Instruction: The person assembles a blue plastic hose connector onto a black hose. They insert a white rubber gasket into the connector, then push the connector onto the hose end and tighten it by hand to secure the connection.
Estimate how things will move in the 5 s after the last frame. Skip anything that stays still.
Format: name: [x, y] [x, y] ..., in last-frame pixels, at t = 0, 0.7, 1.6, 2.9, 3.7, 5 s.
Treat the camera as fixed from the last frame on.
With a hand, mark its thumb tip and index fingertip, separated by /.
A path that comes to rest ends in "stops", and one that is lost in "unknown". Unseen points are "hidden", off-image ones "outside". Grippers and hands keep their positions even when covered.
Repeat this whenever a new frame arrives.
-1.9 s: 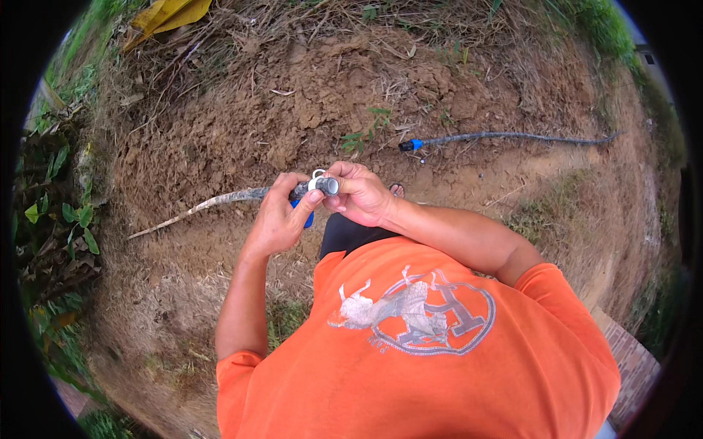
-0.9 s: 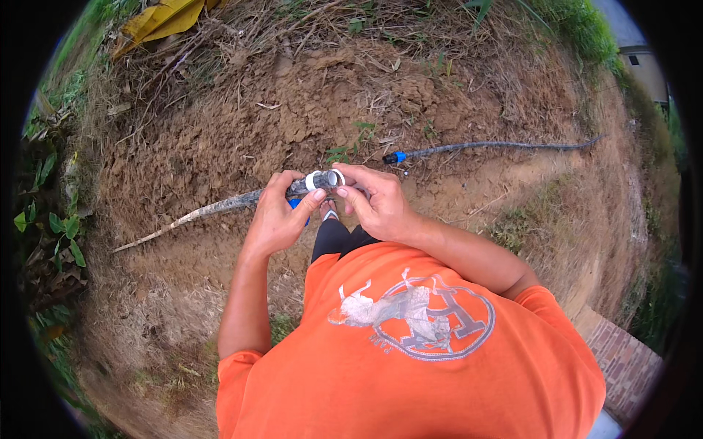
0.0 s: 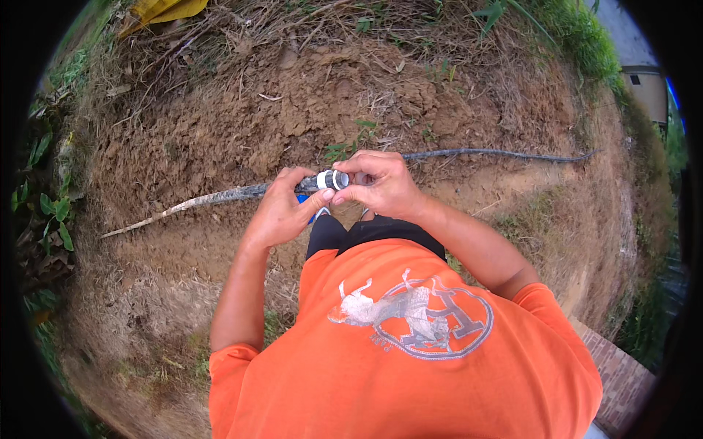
blue connector nut: [303, 200] [300, 202] [304, 203] [302, 198] [302, 198] [321, 199]
wide white compression collar: [323, 180] [322, 179] [328, 180] [320, 182] [315, 183] [340, 186]
thin white ring: [336, 180] [327, 178] [333, 179] [326, 181] [321, 183] [344, 186]
gray rubber gasket: [360, 179] [355, 175] [344, 183] [340, 182] [337, 180] [351, 186]
right hand: [339, 196]/[337, 170] [353, 188]/[339, 167] [344, 197]/[344, 177] [352, 177]/[349, 182] [345, 176]/[345, 179] [328, 192]/[340, 181]

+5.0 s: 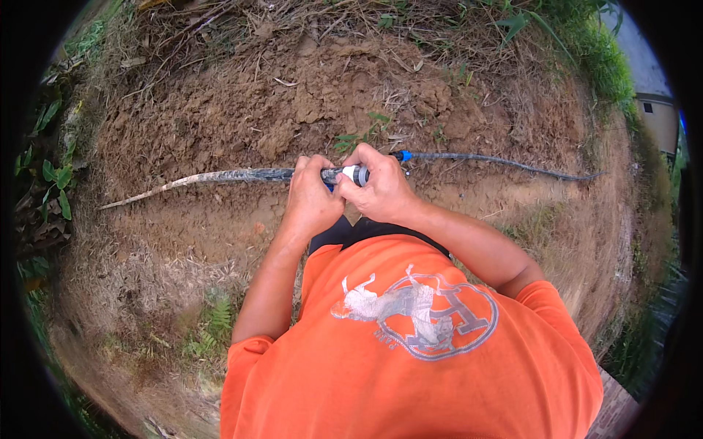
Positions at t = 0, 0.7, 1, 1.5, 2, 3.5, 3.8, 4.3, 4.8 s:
blue connector nut: [330, 187] [321, 188] [317, 189] [310, 190] [340, 191] [341, 159] [320, 162] [320, 159] [326, 165]
wide white compression collar: [350, 175] [353, 191] [387, 191] hidden hidden hidden [373, 156] [365, 154] [358, 158]
thin white ring: [355, 175] hidden hidden hidden hidden hidden hidden [378, 150] [376, 154]
left hand: [339, 181]/[328, 170] [338, 193]/[325, 185] [337, 187]/[321, 176] [295, 125]/[319, 159] [330, 165]/[332, 157] [358, 176]/[324, 157] [340, 173]/[324, 147] [340, 167]/[329, 144] [349, 172]/[337, 153]
right hand: [339, 179]/[352, 170] [337, 194]/[349, 187] [372, 180]/[384, 179] [328, 206]/[312, 183] [342, 188]/[347, 190] [354, 152]/[345, 141] [359, 135]/[345, 140] [370, 147]/[353, 141] [359, 156]/[348, 142]

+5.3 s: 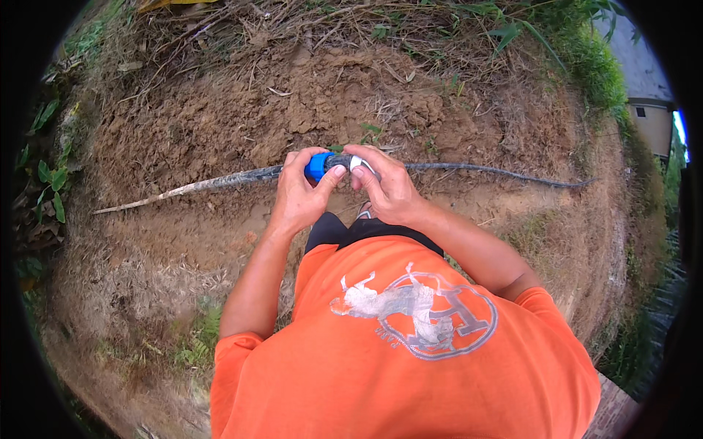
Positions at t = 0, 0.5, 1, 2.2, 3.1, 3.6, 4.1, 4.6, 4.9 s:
mud-stained black hose: [220, 182] [218, 183] [217, 182] [211, 193] [199, 190] [199, 187] [201, 181] [200, 185] [197, 185]
blue connector nut: [319, 167] [319, 173] [305, 180] [293, 179] [287, 167] stops
wide white compression collar: [357, 165] [344, 169] [328, 175] [310, 177] [307, 164] [308, 161] [299, 158] [306, 162] [311, 161]
thin white ring: [368, 168] [356, 168] [351, 167] [328, 180] [318, 168] [318, 163] [307, 155] [319, 160] [338, 158]
gray rubber gasket: hidden hidden hidden hidden [333, 180] hidden hidden hidden [357, 165]
left hand: [341, 171]/[325, 156] [336, 183]/[324, 162] [339, 187]/[315, 168] [315, 186]/[307, 165] [302, 167]/[303, 156] [302, 160]/[305, 154] [310, 160]/[304, 159] [301, 167]/[304, 153] [301, 171]/[305, 149]
right hand: [356, 171]/[346, 151] [343, 175]/[334, 159] [334, 168]/[315, 168] [318, 187]/[309, 167] [307, 184]/[298, 140] [312, 185]/[302, 135] [309, 180]/[309, 156] [314, 183]/[297, 158] [327, 178]/[321, 155]

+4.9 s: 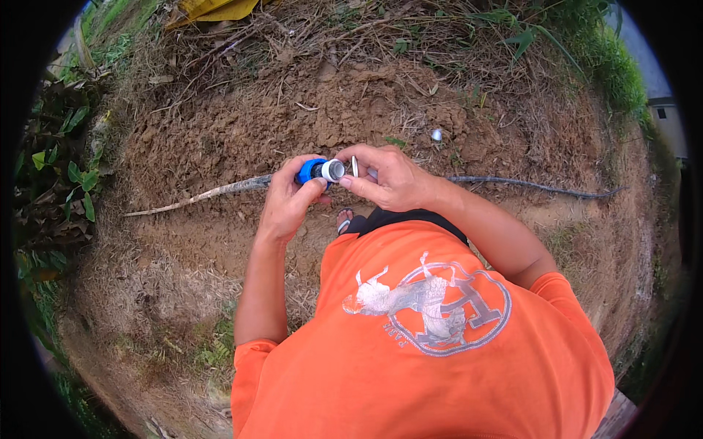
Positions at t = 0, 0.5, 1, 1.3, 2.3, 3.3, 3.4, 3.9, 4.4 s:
mud-stained black hose: [224, 190] [225, 192] [221, 193] [223, 197] [221, 200] [216, 207] [214, 208] [211, 211] [208, 209]
blue connector nut: [310, 171] [319, 176] [313, 171] [316, 176] [308, 177] [292, 182] [291, 183] [292, 189] [286, 186]
wide white compression collar: [331, 170] [342, 172] [337, 165] [340, 168] [330, 172] [308, 180] [308, 180] [314, 182] [297, 186]
thin white ring: [355, 167] [368, 161] [369, 155] [360, 156] [338, 173] [317, 182] [316, 182] [320, 184] [302, 185]
gray rubber gasket: [372, 173] hidden hidden hidden hidden hidden hidden [340, 196] hidden
left hand: [320, 180]/[325, 160] [337, 185]/[334, 164] [340, 176]/[330, 165] [344, 178]/[328, 169] [331, 180]/[325, 170] [309, 190]/[304, 179] [309, 192]/[294, 178] [316, 195]/[297, 163] [298, 199]/[294, 164]
right hand: [344, 186]/[339, 164] [351, 165]/[353, 156] [367, 143]/[346, 151] [357, 165]/[345, 153] [343, 170]/[333, 164] [328, 175]/[307, 173] [326, 174]/[307, 173] [328, 172]/[306, 174] [313, 175]/[304, 181]

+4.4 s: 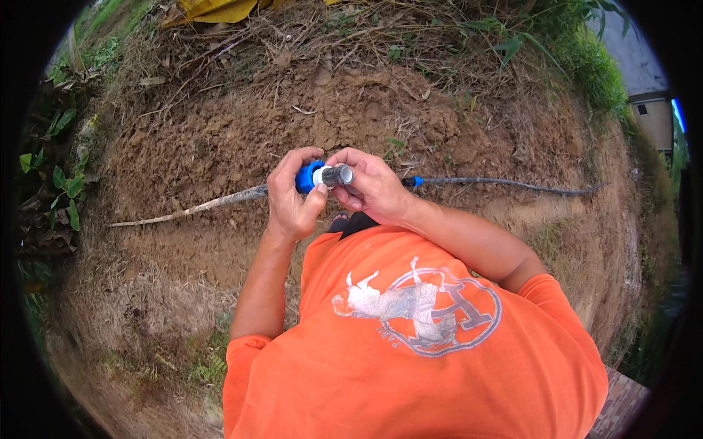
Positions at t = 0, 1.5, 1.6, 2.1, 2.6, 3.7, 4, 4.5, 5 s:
mud-stained black hose: [222, 201] [239, 203] [241, 202] [242, 194] [231, 187] [224, 194] [224, 194] [232, 185] [236, 184]
blue connector nut: [309, 177] [336, 179] [336, 178] [331, 176] [308, 162] [307, 168] [306, 165] [326, 163] [335, 161]
wide white compression collar: [320, 177] [345, 178] [343, 177] [341, 176] [319, 159] [320, 165] [319, 160] [340, 158] [343, 157]
thin white ring: [325, 176] [349, 177] [348, 177] [346, 175] [325, 158] hidden hidden hidden [347, 156]
gray rubber gasket: hidden [369, 174] [369, 173] [367, 175] [343, 157] [338, 168] [337, 163] [356, 161] [354, 155]
left hand: [322, 189]/[316, 155] [372, 179]/[346, 182] [371, 177]/[345, 180] [362, 176]/[345, 176] [338, 164]/[325, 164] [321, 166]/[323, 167] [318, 160]/[323, 163] [345, 155]/[334, 162] [356, 167]/[344, 149]
right hand: [338, 165]/[328, 171] [376, 171]/[366, 175] [376, 166]/[367, 171] [378, 165]/[365, 169] [358, 151]/[340, 137] [338, 183]/[322, 157] [332, 179]/[320, 153] [353, 177]/[351, 150] [360, 171]/[359, 150]

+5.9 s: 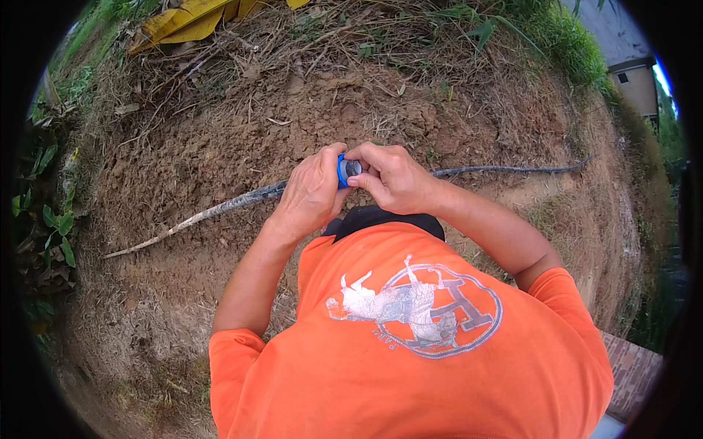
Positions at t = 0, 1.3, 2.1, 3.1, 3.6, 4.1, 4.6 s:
mud-stained black hose: [221, 209] [277, 209] [319, 207] [316, 210] [312, 206] [309, 214] [318, 212]
black hose with blue and black coupling: [479, 169] [479, 169] [451, 168] [445, 171] [446, 169] [442, 172] [441, 175]
blue connector nut: [343, 171] [374, 221] [372, 199] [373, 202] [371, 200] [378, 205] hidden
left hand: [347, 184]/[342, 147] [379, 235]/[371, 218] [373, 203]/[365, 203] [373, 207]/[365, 204] [373, 209]/[365, 204] [382, 214]/[377, 212] [375, 203]/[372, 200]
right hand: [355, 182]/[351, 164] [393, 222]/[390, 207] [404, 194]/[400, 191] [404, 198]/[401, 198] [400, 194]/[400, 193] [400, 199]/[400, 196] [405, 200]/[403, 199]

